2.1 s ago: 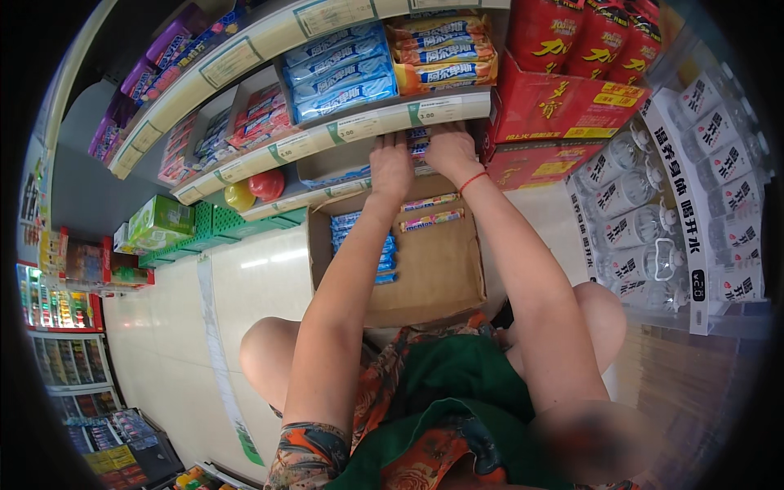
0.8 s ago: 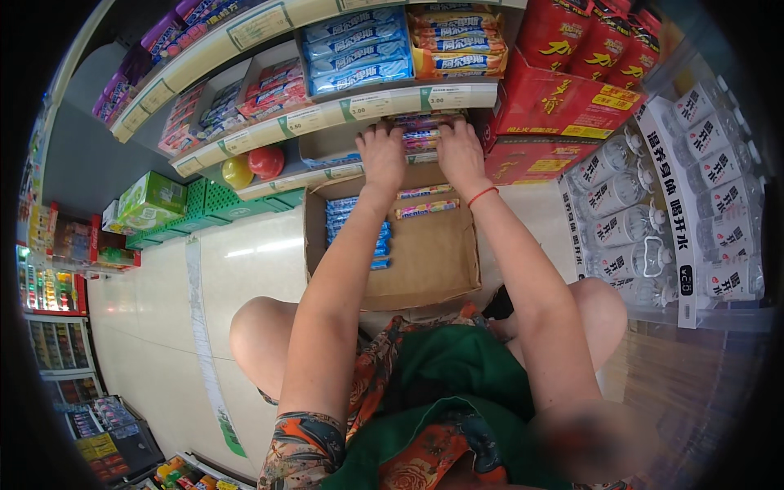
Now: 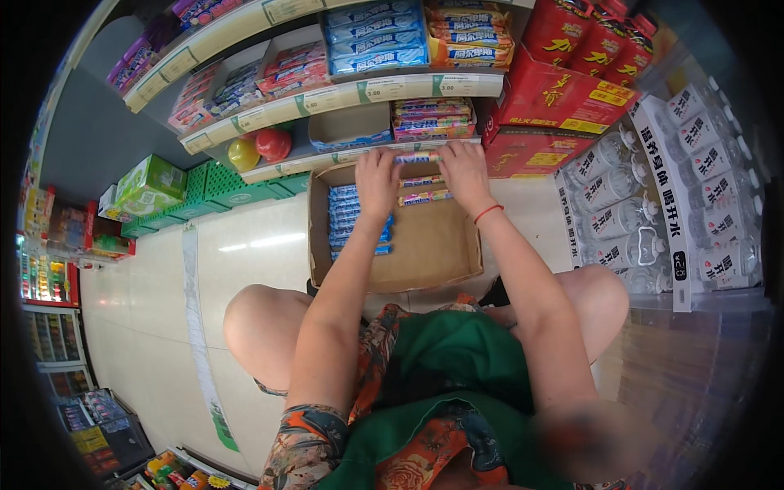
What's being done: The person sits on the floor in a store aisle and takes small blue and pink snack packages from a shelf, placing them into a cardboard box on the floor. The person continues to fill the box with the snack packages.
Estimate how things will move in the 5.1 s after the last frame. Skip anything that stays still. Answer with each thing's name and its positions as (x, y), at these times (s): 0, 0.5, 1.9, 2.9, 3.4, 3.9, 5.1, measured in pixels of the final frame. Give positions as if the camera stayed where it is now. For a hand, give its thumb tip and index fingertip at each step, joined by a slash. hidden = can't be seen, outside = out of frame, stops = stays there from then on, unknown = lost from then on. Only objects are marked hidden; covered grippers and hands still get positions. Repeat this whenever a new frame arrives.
pink candy roll: (416, 157) (419, 218) (427, 196) stops
pink candy roll: hidden hidden (431, 123) (430, 121) (423, 186) (423, 212) (427, 203)
left hand: (400, 166)/(399, 154) (407, 222)/(406, 215) (407, 138)/(411, 113) (409, 135)/(409, 120) (402, 186)/(403, 174) (406, 219)/(406, 211) (414, 181)/(420, 165)
right hand: (444, 164)/(441, 153) (442, 213)/(440, 209) (456, 130)/(453, 115) (455, 126)/(457, 114) (448, 182)/(449, 171) (447, 207)/(444, 202) (442, 170)/(440, 156)

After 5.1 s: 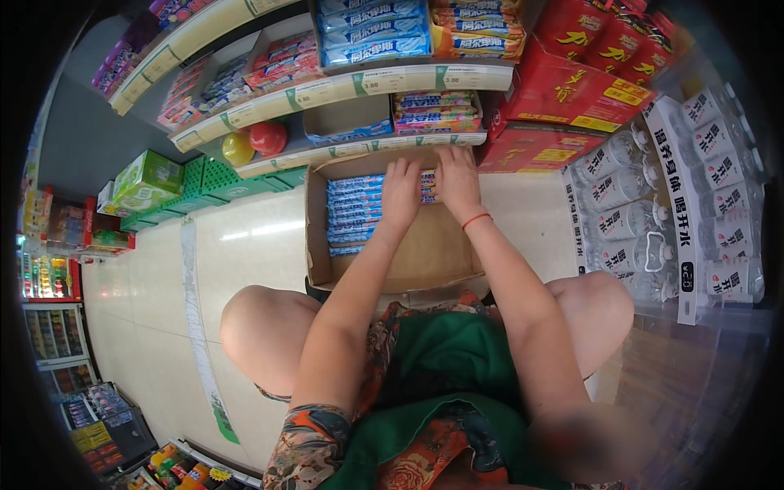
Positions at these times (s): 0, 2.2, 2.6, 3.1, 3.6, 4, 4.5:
pink candy roll: hidden (427, 168) (427, 203) stops
left hand: (415, 177)/(421, 160) (403, 186)/(399, 168) (404, 217)/(401, 200) (409, 225)/(406, 208) (415, 200)/(414, 179) (414, 143)/(410, 116) (407, 142)/(405, 126)
right hand: (444, 165)/(443, 151) (453, 181)/(458, 160) (452, 213)/(454, 194) (445, 219)/(451, 201) (441, 185)/(442, 173) (464, 131)/(466, 111) (462, 131)/(462, 121)

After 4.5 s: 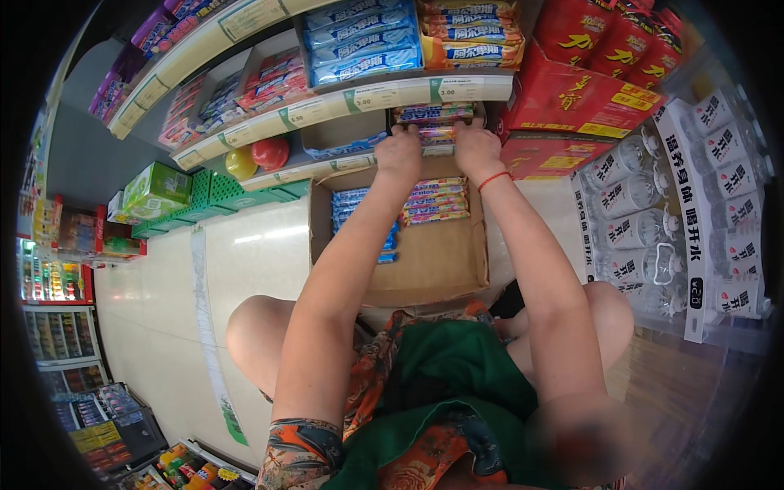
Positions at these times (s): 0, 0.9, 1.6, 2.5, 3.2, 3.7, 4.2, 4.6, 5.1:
pink candy roll: (436, 131) (439, 127) (445, 125) (428, 225) (431, 227) stops
left hand: (408, 152)/(406, 136) (403, 138)/(405, 128) (411, 132)/(408, 114) (408, 231)/(405, 220) (412, 233)/(413, 223) (416, 207)/(418, 193) (409, 139)/(406, 123) (412, 139)/(407, 130) (405, 132)/(396, 113)
right hand: (465, 140)/(464, 129) (466, 132)/(467, 111) (468, 131)/(469, 117) (453, 222)/(453, 212) (457, 229)/(461, 213) (454, 187)/(456, 172) (461, 129)/(467, 114) (453, 126)/(463, 111) (459, 129)/(460, 116)

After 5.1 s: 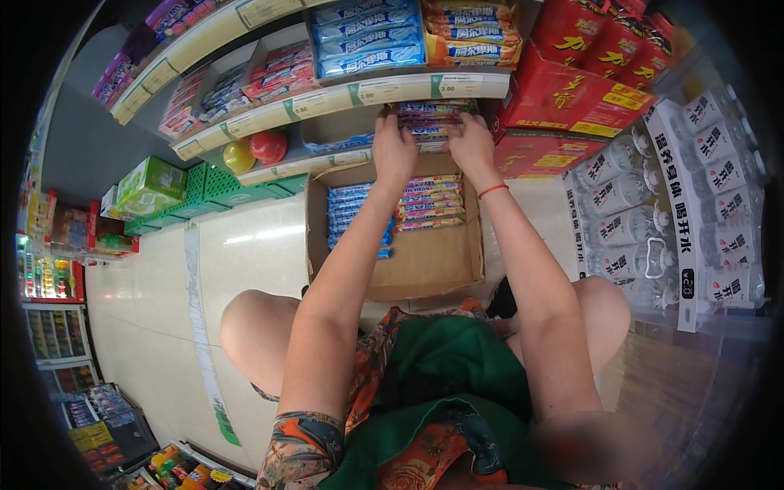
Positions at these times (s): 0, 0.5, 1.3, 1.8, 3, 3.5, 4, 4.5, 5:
pink candy roll: (429, 127) (427, 142) (424, 226) stops
blue cardboard display tray: (341, 132) (341, 132) (341, 132) (341, 132) (341, 132) (341, 132) (341, 132) (341, 132) (321, 130)
left hand: (404, 128)/(396, 110) (400, 171)/(390, 147) (401, 240)/(401, 227) (408, 242)/(406, 230) (413, 144)/(409, 123) (416, 151)/(406, 131) (417, 145)/(407, 127) (413, 133)/(402, 110) (399, 126)/(393, 110)
right hand: (457, 127)/(458, 114) (466, 155)/(464, 138) (450, 222)/(452, 219) (447, 230)/(449, 228) (464, 139)/(463, 117) (458, 139)/(460, 126) (454, 138)/(459, 122) (449, 138)/(456, 116) (456, 134)/(459, 104)

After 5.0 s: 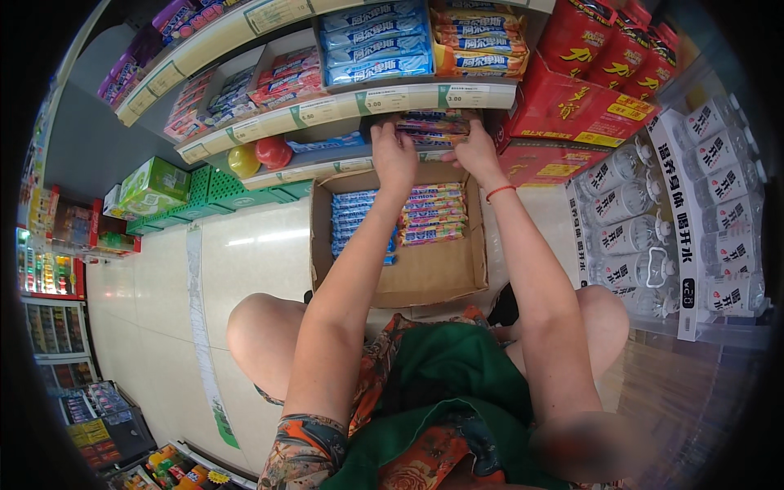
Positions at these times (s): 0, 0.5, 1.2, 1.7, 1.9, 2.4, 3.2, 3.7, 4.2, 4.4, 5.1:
pink candy roll: (431, 126) (426, 130) (428, 199) (427, 242) (428, 249) stops
left hand: (403, 135)/(398, 119) (395, 133)/(388, 122) (403, 205)/(403, 195) (407, 242)/(406, 234) (410, 251)/(411, 244) (411, 252)/(414, 244) (421, 169)/(427, 159) (419, 147)/(420, 134) (421, 147)/(417, 132) (423, 147)/(418, 130) (414, 142)/(420, 128)
right hand: (460, 143)/(463, 114) (456, 137)/(462, 115) (461, 200)/(461, 186) (457, 231)/(457, 231) (456, 239)/(456, 238) (455, 240)/(454, 235) (456, 158)/(452, 147) (454, 151)/(455, 137) (457, 144)/(456, 135) (459, 139)/(458, 133) (460, 138)/(459, 124)

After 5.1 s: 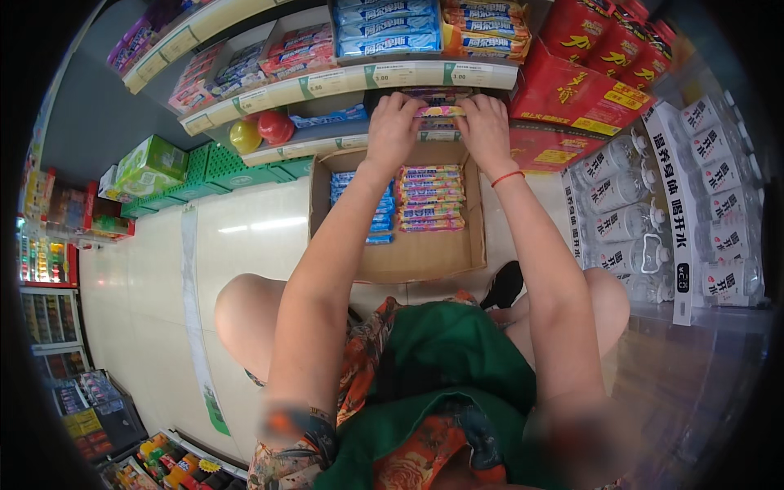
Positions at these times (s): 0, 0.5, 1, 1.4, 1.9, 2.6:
pink candy roll: (440, 111) (427, 196) (427, 233) stops
left hand: (417, 120)/(423, 106) (410, 204)/(413, 190) (410, 241)/(414, 228) (412, 241)/(417, 232) (419, 222)/(420, 215) (428, 137)/(426, 110)
right hand: (461, 118)/(461, 105) (451, 200)/(448, 189) (449, 236)/(444, 222) (449, 232)/(446, 225) (444, 215)/(445, 208) (450, 134)/(452, 117)

